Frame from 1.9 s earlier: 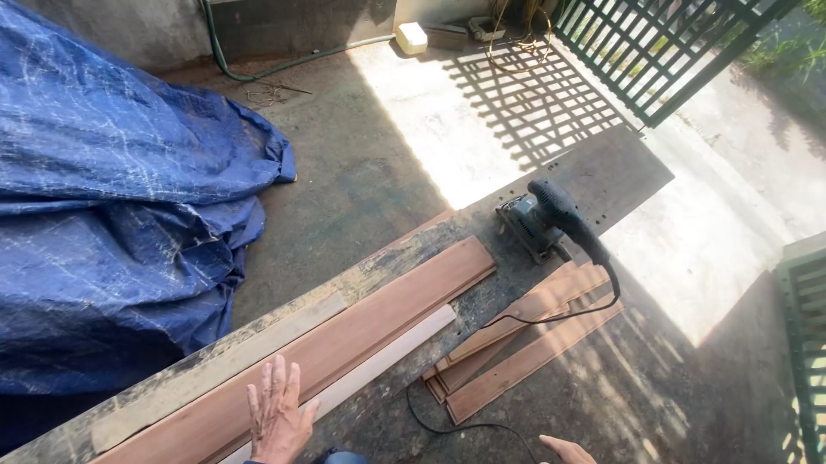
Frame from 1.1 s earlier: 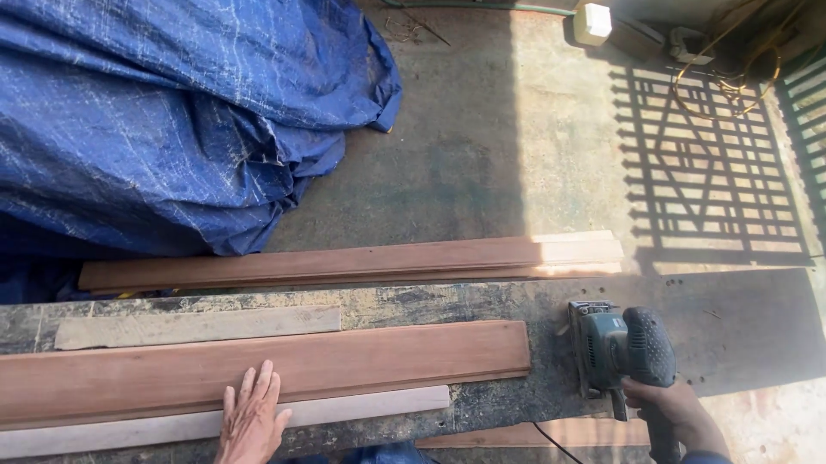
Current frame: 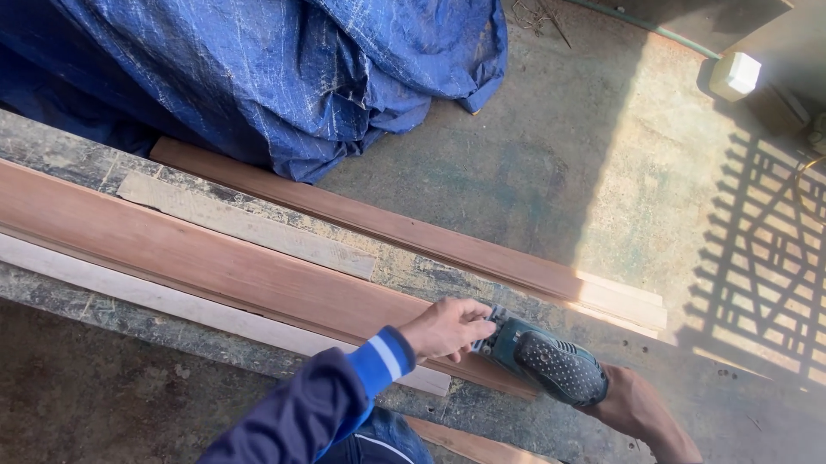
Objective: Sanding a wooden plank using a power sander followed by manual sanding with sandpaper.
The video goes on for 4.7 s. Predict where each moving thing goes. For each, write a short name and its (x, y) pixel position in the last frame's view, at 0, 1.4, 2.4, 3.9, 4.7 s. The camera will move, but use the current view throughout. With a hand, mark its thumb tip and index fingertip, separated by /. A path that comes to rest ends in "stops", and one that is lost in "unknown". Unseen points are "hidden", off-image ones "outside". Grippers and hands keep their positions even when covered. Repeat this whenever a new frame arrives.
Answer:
teal and black power sander: (542, 360) (461, 346) (490, 339) (348, 302) (283, 297)
left hand: (489, 326)/(484, 311) (465, 318)/(439, 336) (479, 297)/(470, 320) (345, 257)/(347, 278) (291, 239)/(289, 268)
right hand: (572, 406)/(577, 384) (492, 383)/(493, 360) (520, 371)/(517, 343) (403, 327)/(409, 302) (333, 322)/(345, 300)

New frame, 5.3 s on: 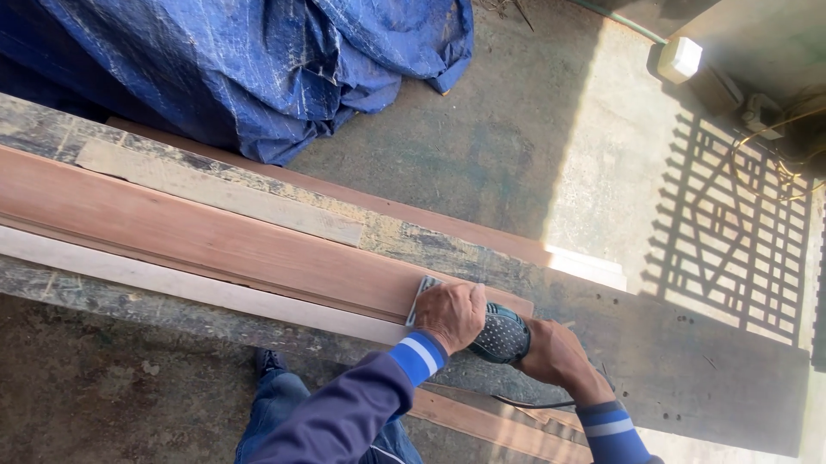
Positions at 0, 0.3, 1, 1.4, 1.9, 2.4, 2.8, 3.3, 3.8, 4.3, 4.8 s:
teal and black power sander: (489, 331) (557, 356) (564, 343) (508, 322) (351, 282) (219, 256) (342, 284) (509, 311) (421, 276) (238, 235) (353, 257)
left hand: (481, 285)/(472, 304) (561, 314)/(544, 331) (560, 302)/(549, 317) (497, 275)/(489, 297) (324, 228)/(325, 261) (185, 200)/(195, 235) (311, 230)/(315, 261) (487, 262)/(480, 290) (387, 230)/(387, 262) (195, 177)/(210, 208) (309, 204)/(320, 237)
right hand: (507, 359)/(511, 334) (575, 386)/(571, 352) (579, 371)/(577, 342) (530, 349)/(531, 319) (376, 306)/(383, 280) (256, 281)/(263, 253) (359, 314)/(369, 273) (533, 341)/(535, 317) (449, 303)/(452, 274) (278, 261)/(289, 235) (387, 286)/(391, 257)

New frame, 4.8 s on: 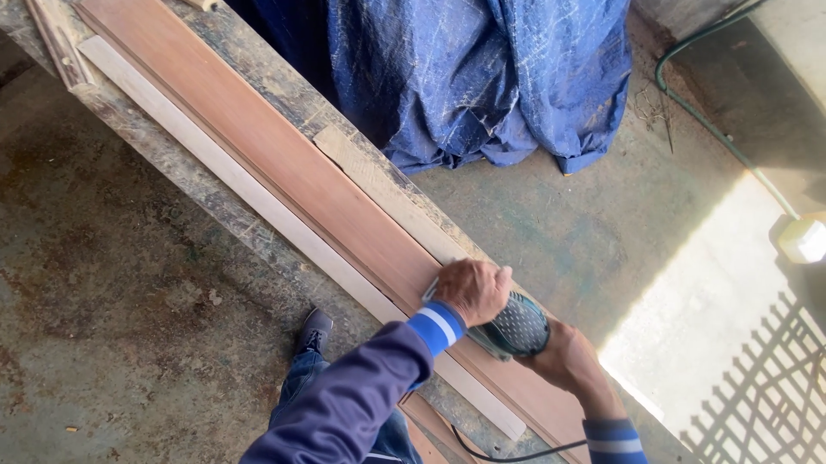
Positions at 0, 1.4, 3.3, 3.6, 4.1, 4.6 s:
teal and black power sander: (506, 321) (522, 336) (560, 391) (499, 359) (389, 258) (334, 216)
left hand: (503, 264)/(491, 292) (522, 279)/(509, 304) (595, 355)/(569, 365) (513, 303)/(489, 320) (392, 187)/(377, 216) (330, 141)/(323, 173)
right hand: (519, 358)/(528, 332) (533, 373)/(544, 350) (546, 405)/(559, 393) (509, 389)/(523, 367) (400, 295)/(417, 281) (344, 254)/(367, 240)

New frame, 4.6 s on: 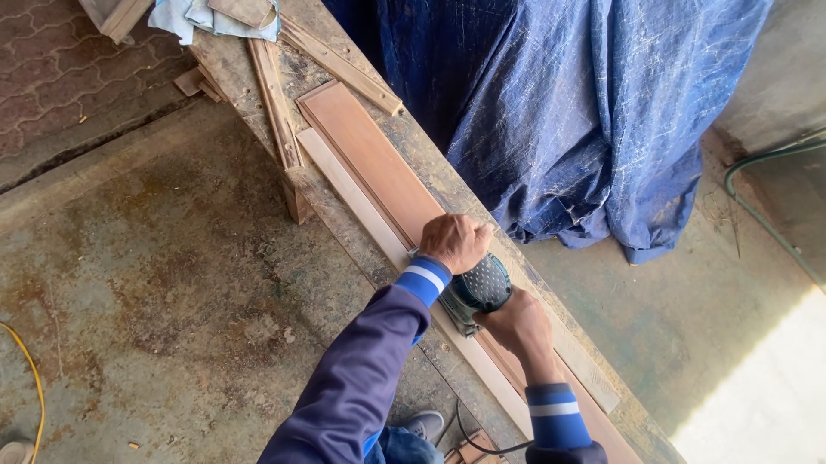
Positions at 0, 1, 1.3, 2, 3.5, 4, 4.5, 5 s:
teal and black power sander: (474, 284) (565, 370) (484, 277) (425, 207) (492, 279) (527, 335) (462, 264) (364, 106)
left hand: (484, 223)/(470, 246) (594, 306)/(570, 326) (504, 218)/(483, 243) (440, 151)/(422, 175) (512, 211)/(491, 236) (558, 295)/(539, 312) (472, 191)/(453, 218) (367, 39)/(360, 68)
right hand: (479, 318)/(496, 308) (562, 408)/(577, 387) (483, 308)/(500, 302) (422, 234)/(439, 231) (485, 316)/(504, 312) unknown

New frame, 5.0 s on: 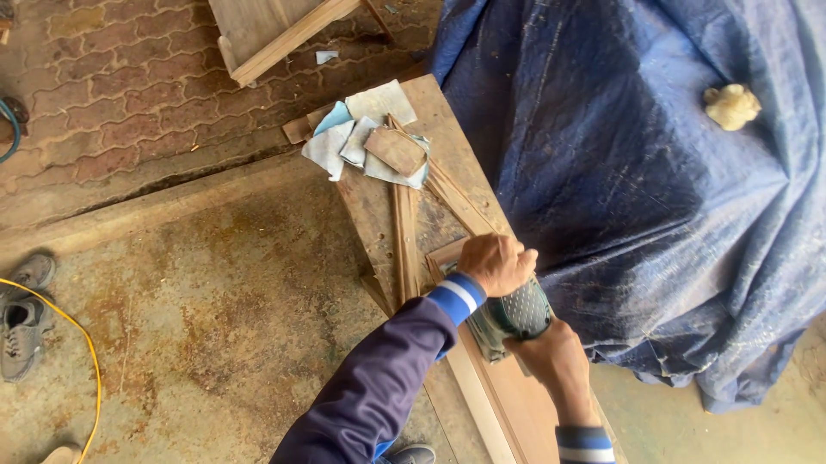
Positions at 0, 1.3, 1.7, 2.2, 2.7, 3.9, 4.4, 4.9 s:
teal and black power sander: (512, 311) (529, 377) (462, 282) (500, 307) (506, 330) outside outside outside
left hand: (533, 248)/(512, 264) (551, 319)/(527, 340) (475, 225)/(456, 246) (518, 243)/(500, 262) (522, 270)/(502, 292) outside outside (602, 432)/(574, 449)
right hand: (511, 342)/(527, 337) (528, 413)/(547, 409) (467, 319)/(486, 309) (496, 341)/(519, 333) (505, 365)/(525, 361) outside unknown

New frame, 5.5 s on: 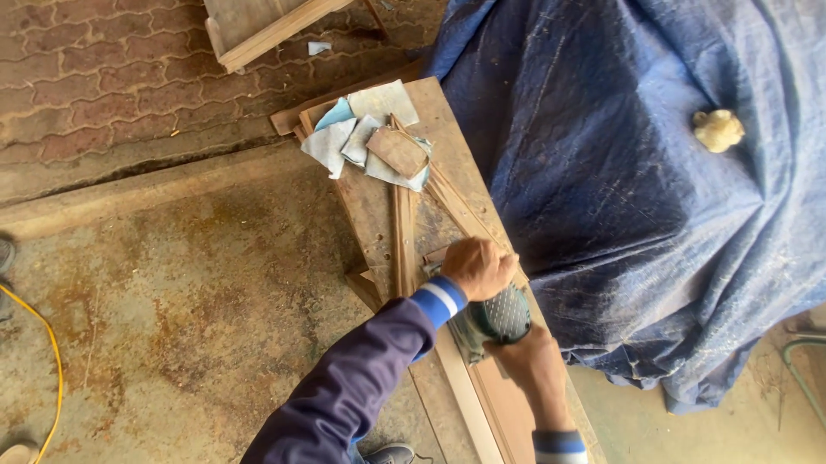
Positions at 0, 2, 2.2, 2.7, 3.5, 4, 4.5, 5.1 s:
teal and black power sander: (494, 313) outside (540, 408) (478, 275) (549, 433) (498, 303) (468, 260) (559, 450)
left hand: (513, 253)/(493, 274) (598, 437)/(573, 456) (567, 352)/(541, 370) (498, 215)/(479, 238) (571, 370)/(549, 388) (506, 240)/(490, 264) (476, 201)/(464, 219) (584, 396)/(563, 402)
right hand: (492, 345)/(509, 339) outside (536, 442)/(554, 435) (478, 306)/(500, 304) (541, 462)/(559, 448) (498, 338)/(516, 326) (472, 292)/(492, 285) outside

